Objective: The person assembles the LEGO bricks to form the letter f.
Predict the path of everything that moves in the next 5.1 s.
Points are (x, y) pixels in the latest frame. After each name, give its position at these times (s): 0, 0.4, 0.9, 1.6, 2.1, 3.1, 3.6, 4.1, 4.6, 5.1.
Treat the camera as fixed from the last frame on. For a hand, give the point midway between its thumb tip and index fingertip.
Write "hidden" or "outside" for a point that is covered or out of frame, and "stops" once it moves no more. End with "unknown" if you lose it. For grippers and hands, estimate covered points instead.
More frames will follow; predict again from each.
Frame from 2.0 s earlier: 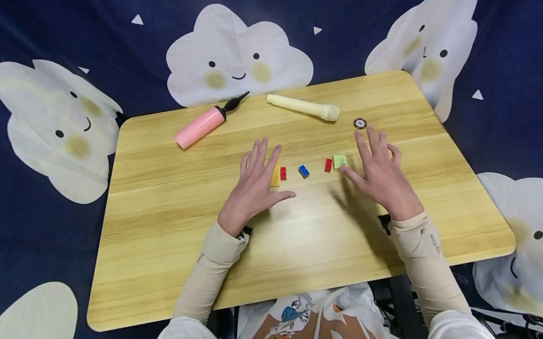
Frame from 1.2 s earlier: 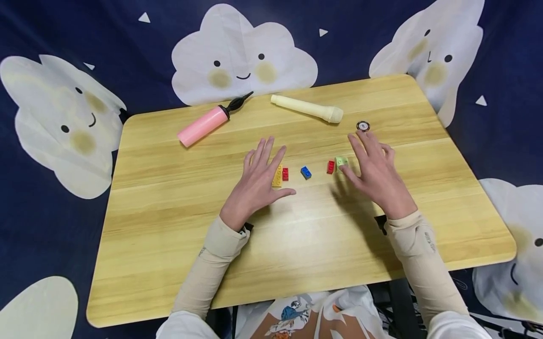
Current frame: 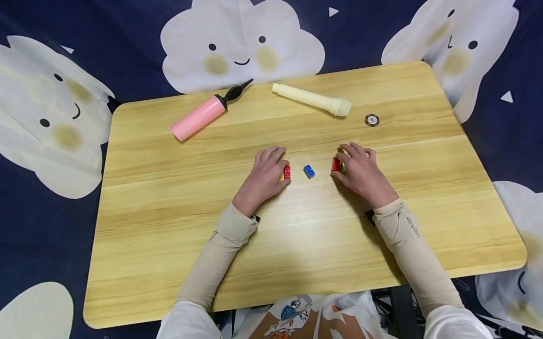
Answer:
red LEGO brick: (288, 172) (288, 173) (299, 184) (303, 202) (304, 207) (302, 211) stops
red LEGO brick: (336, 165) (338, 165) (334, 175) (326, 195) (322, 200) (308, 210) (305, 212) stops
left hand: (287, 174) (288, 175) (298, 186) (302, 204) (302, 210) (302, 213) stops
right hand: (334, 166) (336, 166) (332, 176) (324, 196) (318, 201) (306, 211) (302, 213) stops

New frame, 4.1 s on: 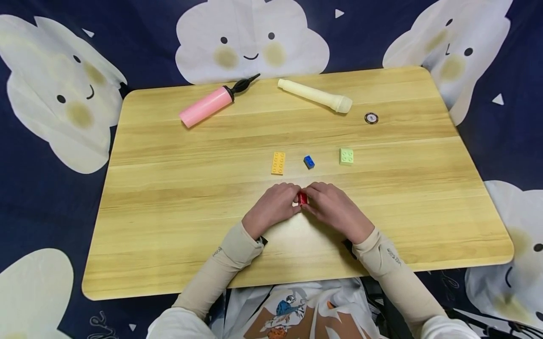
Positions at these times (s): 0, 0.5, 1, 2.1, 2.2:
right hand: (301, 200) (301, 201) (301, 202) (306, 170) unknown

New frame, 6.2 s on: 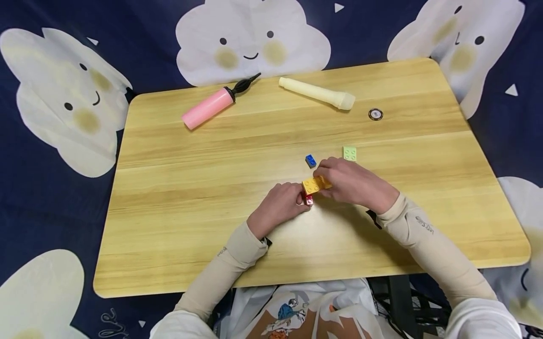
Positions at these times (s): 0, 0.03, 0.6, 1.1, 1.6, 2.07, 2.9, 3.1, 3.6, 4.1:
long yellow LEGO plate: (316, 185) (316, 185) (315, 194) stops
right hand: (318, 187) (318, 187) (317, 196) (313, 198) (312, 199) (312, 200) (313, 202) (313, 202) (310, 196) (315, 159)

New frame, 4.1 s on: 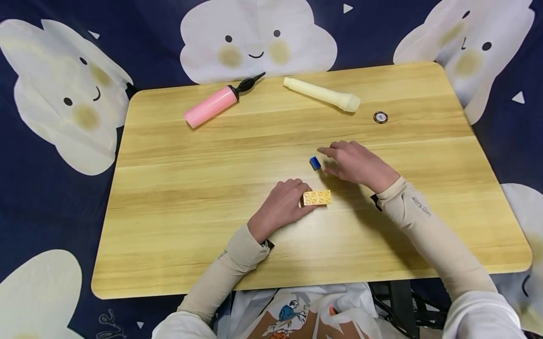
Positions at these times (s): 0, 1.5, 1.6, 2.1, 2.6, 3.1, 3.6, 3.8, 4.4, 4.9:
small blue LEGO brick: (315, 164) (315, 163) (316, 163) (322, 166) (325, 175) (321, 187) (319, 195) stops
right hand: (321, 161) (317, 167) (316, 168) (322, 169) (325, 178) (322, 191) (319, 199) stops

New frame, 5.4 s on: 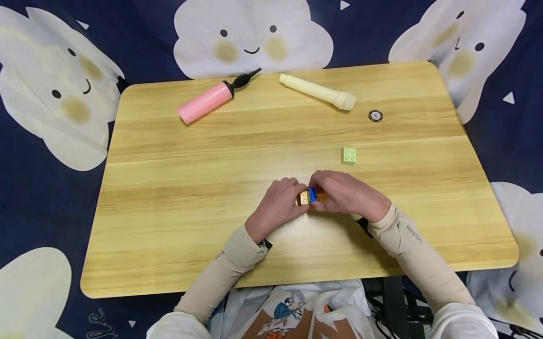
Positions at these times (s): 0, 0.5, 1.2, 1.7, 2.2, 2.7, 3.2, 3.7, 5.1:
long yellow LEGO plate: (307, 198) (307, 197) (308, 197) (317, 197) (318, 198) (319, 198) (318, 197) (318, 198) (308, 197)
light green square LEGO brick: (349, 155) (349, 155) (349, 155) (349, 155) (349, 155) (349, 157) (347, 158) (344, 161) (325, 188)
right hand: (312, 200) (313, 200) (312, 200) (324, 174) (355, 148) (352, 157) (348, 160) (344, 163) (325, 191)

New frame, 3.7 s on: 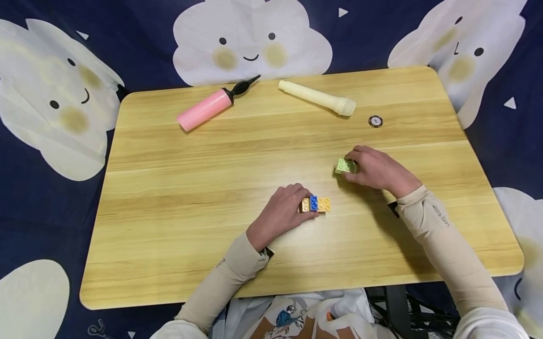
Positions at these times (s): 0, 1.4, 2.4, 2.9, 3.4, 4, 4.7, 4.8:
red LEGO brick: hidden hidden hidden hidden (310, 211) (310, 210) (311, 202) (312, 200)
red LEGO brick: hidden hidden hidden hidden (311, 208) (311, 204) (311, 193) (312, 191)
long yellow LEGO plate: (319, 204) (309, 204) (306, 204) (307, 204) (310, 203) (315, 197) (314, 185) (314, 184)
small blue LEGO brick: (314, 203) (314, 202) hidden hidden (314, 202) (313, 191) (310, 178) (311, 177)
light green square LEGO brick: (344, 167) (325, 196) (319, 201) (320, 201) (321, 194) (319, 183) (316, 169) (316, 168)
left hand: (314, 208) (313, 206) (311, 207) (312, 207) (308, 203) (310, 195) (308, 185) (307, 184)
right hand: (345, 169) (325, 198) (319, 205) (320, 206) (320, 196) (319, 186) (314, 178) (314, 181)

